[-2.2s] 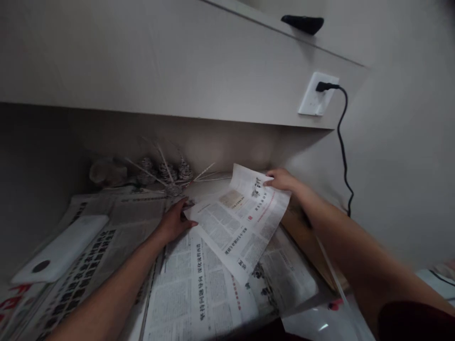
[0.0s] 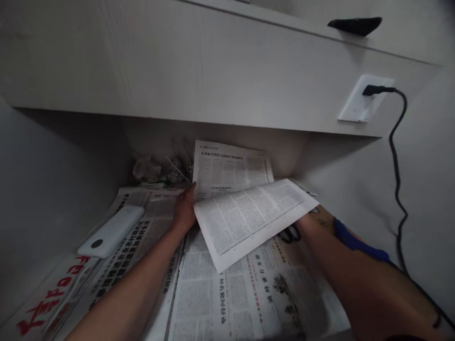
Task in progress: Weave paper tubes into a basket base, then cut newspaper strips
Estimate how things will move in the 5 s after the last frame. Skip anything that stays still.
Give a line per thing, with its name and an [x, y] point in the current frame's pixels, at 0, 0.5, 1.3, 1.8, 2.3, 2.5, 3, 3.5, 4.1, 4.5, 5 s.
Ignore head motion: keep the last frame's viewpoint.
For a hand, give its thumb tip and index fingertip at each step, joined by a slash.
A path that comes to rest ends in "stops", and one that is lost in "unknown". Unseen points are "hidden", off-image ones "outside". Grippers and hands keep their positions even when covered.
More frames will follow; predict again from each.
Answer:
single newspaper sheet: [242, 194] [244, 205] [237, 218] [233, 224] [236, 224] [240, 225] [239, 222] [240, 222] [242, 222] [242, 226] [247, 227]
left hand: [203, 202]/[198, 184] [203, 210]/[206, 204] [198, 233]/[206, 218] [200, 235]/[207, 223] unknown

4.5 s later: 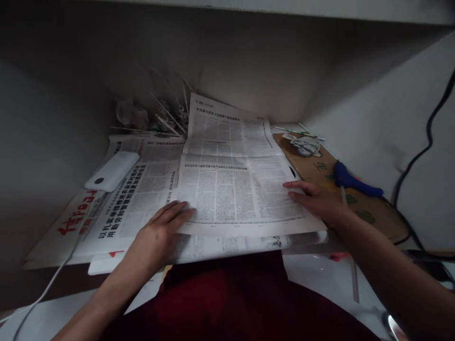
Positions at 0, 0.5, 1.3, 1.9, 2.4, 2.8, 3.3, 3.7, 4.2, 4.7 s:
single newspaper sheet: [233, 166] [238, 166] [227, 173] [225, 173] [224, 171] stops
left hand: [170, 228]/[193, 210] [191, 202]/[216, 193] [163, 241]/[191, 217] [168, 239]/[195, 217] [173, 240]/[194, 218] [189, 242]/[212, 230] [191, 240]/[213, 231] [188, 243]/[210, 232] [204, 241]/[220, 234] [187, 229]/[188, 228]
right hand: [291, 192]/[285, 187] [293, 192]/[287, 186] [289, 196]/[284, 190] [278, 189]/[273, 186] [270, 220]/[264, 206] [244, 255]/[236, 227] [248, 252]/[241, 230] [260, 244]/[245, 230] [239, 244]/[225, 239] [273, 227]/[273, 230]

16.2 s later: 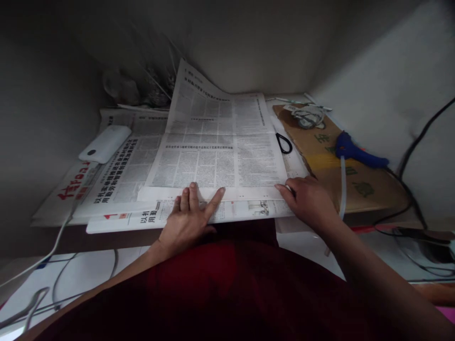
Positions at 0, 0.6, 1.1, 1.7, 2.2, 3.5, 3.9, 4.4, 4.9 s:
left hand: [214, 222]/[223, 193] [219, 223]/[229, 196] [227, 225]/[247, 198] [230, 226]/[252, 196] [226, 210]/[234, 193] [205, 221]/[200, 189] [182, 222]/[173, 189] [187, 220]/[184, 191] [187, 222]/[177, 190]
right hand: [278, 186]/[287, 196] [279, 185]/[287, 196] [279, 185]/[288, 195] [280, 184]/[288, 191] [229, 235]/[231, 196] [258, 222]/[265, 191] [262, 220]/[272, 189] [191, 227]/[186, 196] [257, 216]/[267, 183]

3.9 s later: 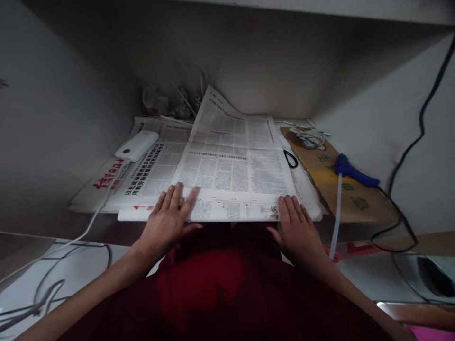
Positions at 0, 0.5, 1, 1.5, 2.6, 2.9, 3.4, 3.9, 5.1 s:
single newspaper sheet: [238, 153] [234, 153] [234, 154] [234, 153] [245, 151] [240, 144] [236, 147] stops
black-handled scissors: [289, 159] [289, 159] [289, 159] [289, 159] [289, 159] [289, 159] [291, 159] [284, 168] [301, 216]
left hand: [199, 220]/[195, 189] [204, 218]/[205, 191] [205, 219]/[200, 189] [206, 221]/[198, 190] [185, 174]/[187, 167] [226, 191]/[230, 179] [239, 188]/[236, 178] [234, 185]/[231, 176] [255, 201]/[248, 189]
right hand: [271, 224]/[281, 196] [207, 224]/[206, 195] [266, 221]/[276, 191] [273, 222]/[280, 191] [285, 199]/[283, 203] [267, 189]/[263, 189] [289, 167]/[289, 163] [283, 169]/[291, 172] [305, 226]/[300, 239]

